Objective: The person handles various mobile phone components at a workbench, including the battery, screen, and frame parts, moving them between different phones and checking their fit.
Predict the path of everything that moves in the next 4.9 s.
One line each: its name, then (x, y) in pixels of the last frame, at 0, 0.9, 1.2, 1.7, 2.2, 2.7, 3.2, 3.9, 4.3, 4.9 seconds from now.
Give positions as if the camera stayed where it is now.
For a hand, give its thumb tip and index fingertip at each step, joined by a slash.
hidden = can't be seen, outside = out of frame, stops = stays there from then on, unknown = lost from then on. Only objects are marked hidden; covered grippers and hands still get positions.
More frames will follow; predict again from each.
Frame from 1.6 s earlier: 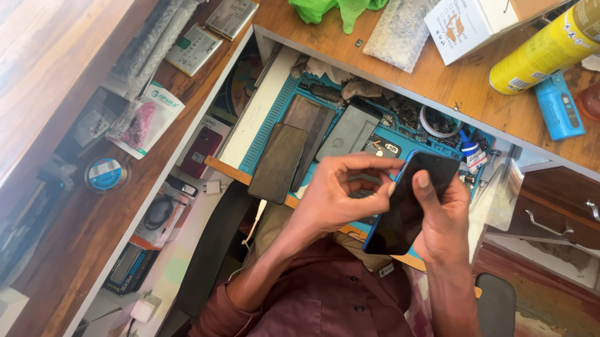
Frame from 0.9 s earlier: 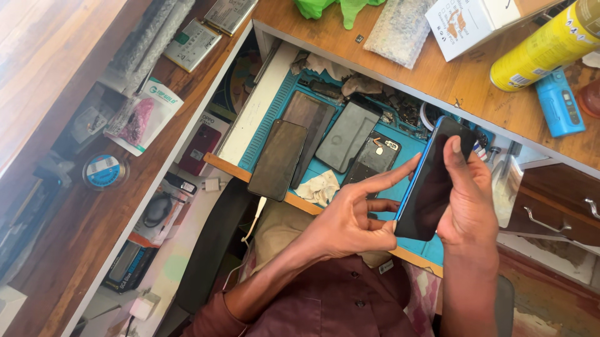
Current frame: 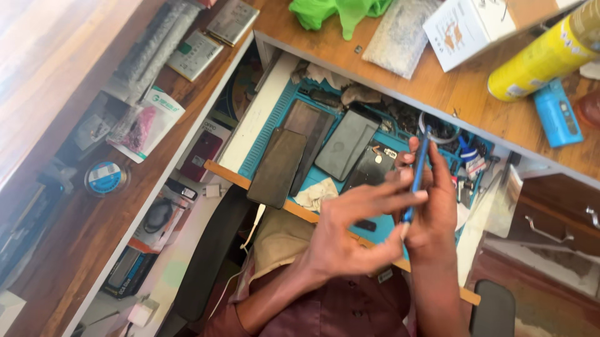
blue phone frame with metal plate: (416, 181) (421, 175) (422, 178) (423, 178) (422, 173) (427, 182) (426, 191) (395, 210) (403, 219) (406, 229)
phone screen assembly with battery: (419, 181) hidden hidden hidden hidden hidden (430, 192) (398, 210) (405, 219) (408, 229)
left hand: (401, 233)/(414, 198) (408, 233)/(403, 201) (394, 230)/(394, 207) (391, 229)/(390, 212) (392, 225)/(396, 205) (371, 239)/(398, 225) (406, 235)/(399, 214) (406, 183)/(416, 154) (422, 180)/(437, 156) (420, 195)/(447, 169)
right hand: (438, 144)/(413, 141) (471, 136)/(406, 103) (477, 146)/(415, 110) (496, 157)/(419, 107) (488, 151)/(417, 107) (503, 164)/(433, 109) (482, 180)/(443, 130) (397, 213)/(403, 167) (403, 230)/(426, 166) (401, 243)/(436, 167)

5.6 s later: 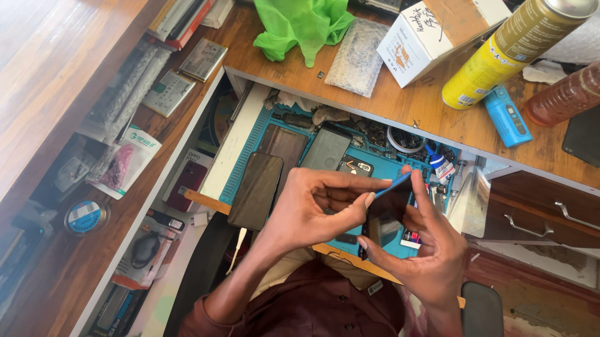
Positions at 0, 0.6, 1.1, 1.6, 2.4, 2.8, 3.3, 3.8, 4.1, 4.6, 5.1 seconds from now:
blue phone frame with metal plate: (384, 211) (379, 215) (383, 214) (387, 213) (364, 188) (344, 190) (349, 190) (356, 181) (356, 181) (334, 171) (307, 171)
phone screen assembly with battery: (388, 213) (382, 219) (386, 218) (391, 217) (382, 197) (387, 196) (393, 193) (406, 186) (405, 189) (400, 188) (431, 185)
left hand: (366, 200)/(384, 182) (363, 216)/(381, 191) (362, 214)/(378, 191) (369, 216)/(388, 189) (370, 161)/(367, 145) (343, 160)/(352, 149) (324, 155)/(348, 160) (338, 180)/(337, 139) (339, 172)/(336, 145) (315, 160)/(316, 135) (291, 157)/(291, 138)
right hand: (364, 239)/(420, 172) (359, 243)/(414, 169) (361, 241)/(421, 176) (366, 248)/(433, 176) (405, 185)/(382, 174) (411, 188)/(390, 180) (423, 180)/(394, 162) (441, 182)/(411, 157) (404, 200)/(408, 170) (422, 181)/(399, 160) (432, 197)/(445, 155)

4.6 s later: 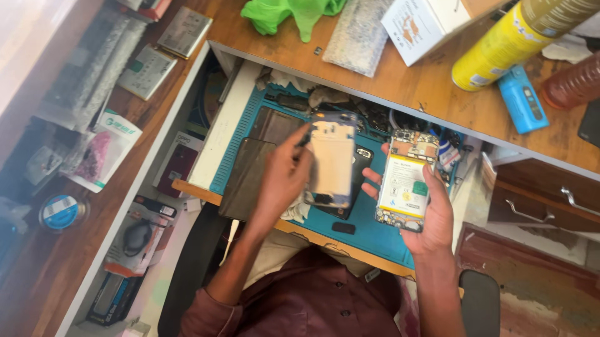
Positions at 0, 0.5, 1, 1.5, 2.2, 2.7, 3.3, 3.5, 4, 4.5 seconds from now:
blue phone frame with metal plate: (332, 159) (302, 158) (302, 162) (324, 178) (357, 200) (362, 180) (357, 180) (360, 164) (370, 166) (388, 180)
phone screen assembly with battery: (407, 181) (441, 178) (431, 170) (423, 173) (438, 178) (410, 159) (410, 159) (410, 159) (436, 172) (402, 164)
left hand: (311, 147)/(312, 118) (285, 143)/(284, 121) (286, 153)/(284, 136) (307, 171)/(306, 145) (333, 196)/(338, 151) (346, 186)/(341, 136) (342, 182)/(336, 142) (343, 165)/(339, 135) (343, 178)/(343, 160) (344, 196)/(353, 173)
right hand: (428, 171)/(402, 147) (438, 188)/(453, 142) (411, 189)/(444, 151) (405, 182)/(433, 149) (453, 183)/(460, 137) (404, 185)/(397, 176) (382, 171)/(386, 173) (385, 157)/(389, 156) (427, 174)/(434, 148) (379, 186)/(381, 170)

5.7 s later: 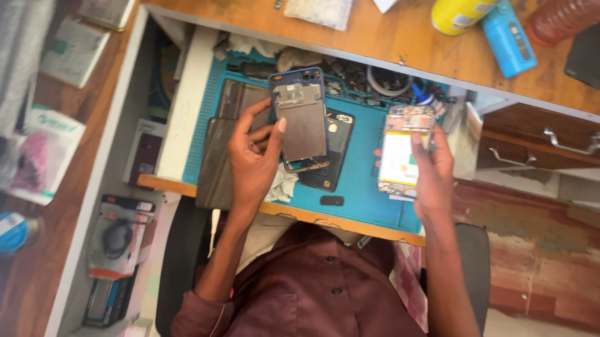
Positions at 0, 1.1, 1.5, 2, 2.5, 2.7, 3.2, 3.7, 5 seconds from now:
blue phone frame with metal plate: (300, 120) (268, 136) (280, 139) (308, 149) (294, 146) (283, 142) (250, 147) (270, 149) (317, 168)
phone screen assembly with battery: (406, 152) (452, 161) (451, 167) (435, 176) (436, 167) (474, 152) (372, 172) (365, 157) (377, 140)
left hand: (284, 125)/(272, 101) (251, 133)/(241, 112) (263, 136)/(254, 115) (293, 142)/(286, 122) (281, 142)/(270, 120) (272, 144)/(253, 119) (235, 142)/(224, 120) (256, 139)/(250, 119) (297, 166)/(292, 132)
right hand: (415, 136)/(410, 121) (490, 160)/(451, 127) (485, 160)/(449, 129) (462, 162)/(423, 139) (446, 159)/(447, 135) (481, 146)/(488, 129) (377, 170)/(400, 143) (375, 166)/(386, 147) (396, 149)/(416, 136)

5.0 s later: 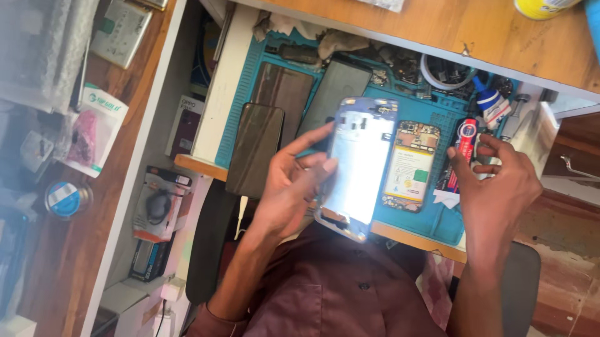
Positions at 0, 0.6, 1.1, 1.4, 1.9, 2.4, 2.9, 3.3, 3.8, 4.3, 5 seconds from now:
blue phone frame with metal plate: (357, 168) (382, 157) (398, 141) (403, 139) (402, 144) (307, 103) (274, 123) (257, 125) (242, 145) (216, 152) (289, 154)
phone screen assembly with battery: (411, 166) (411, 166) (411, 166) (411, 166) (411, 166) (411, 166) (410, 163) (421, 168) (469, 139) (340, 91) (289, 50)
left hand: (335, 166)/(334, 126) (353, 163)/(345, 118) (366, 159)/(354, 110) (368, 159)/(354, 107) (370, 159)/(355, 112) (286, 125)/(266, 92) (257, 132)/(244, 108) (241, 135)/(227, 111) (218, 142)/(214, 123) (191, 152)/(185, 133) (260, 189)/(241, 130)
right hand: (451, 152)/(479, 139) (439, 170)/(423, 155) (412, 202)/(411, 175) (419, 204)/(418, 179) (420, 210)/(422, 193) (441, 168)/(453, 145) (382, 171)/(454, 141) (409, 171)/(446, 149) (474, 140)/(477, 107) (344, 94)/(352, 58) (324, 72)/(308, 36)

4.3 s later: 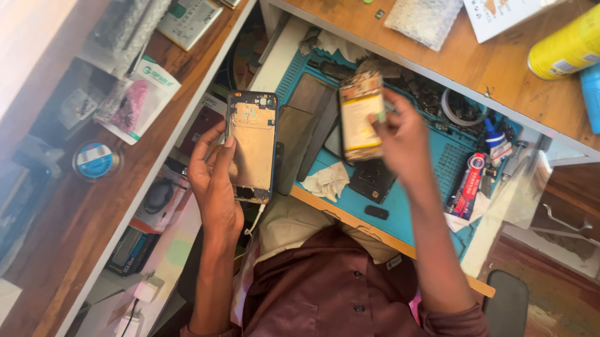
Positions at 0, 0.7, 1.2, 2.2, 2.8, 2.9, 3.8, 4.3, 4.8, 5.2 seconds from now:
blue phone frame with metal plate: (251, 147) (318, 156) (354, 172) (266, 132) (329, 167) (333, 167) (342, 170) (351, 197) stops
phone screen assembly with battery: (363, 116) (324, 75) (316, 93) (356, 107) (405, 135) (412, 136) (531, 177) (481, 190) (572, 207) (547, 199)
dark gray smartphone: (335, 139) (335, 139) (335, 139) (335, 139) (335, 139) (335, 139) (335, 139) (373, 112) (382, 107) (333, 76)
left hand: (233, 141)/(228, 125) (303, 177)/(289, 126) (322, 194)/(316, 130) (250, 152)/(238, 120) (312, 168)/(306, 143) (316, 172)/(308, 146) (318, 186)/(314, 159) (376, 145)/(369, 103) (383, 150)/(363, 76) (352, 92)/(320, 35)
right hand: (369, 118)/(378, 91) (353, 97)/(344, 67) (382, 102)/(374, 81) (379, 107)/(369, 81) (433, 156)/(430, 117) (439, 160)/(438, 120) (557, 176)/(525, 151) (465, 204)/(464, 164) (565, 219)/(546, 189) (536, 212)/(526, 176)

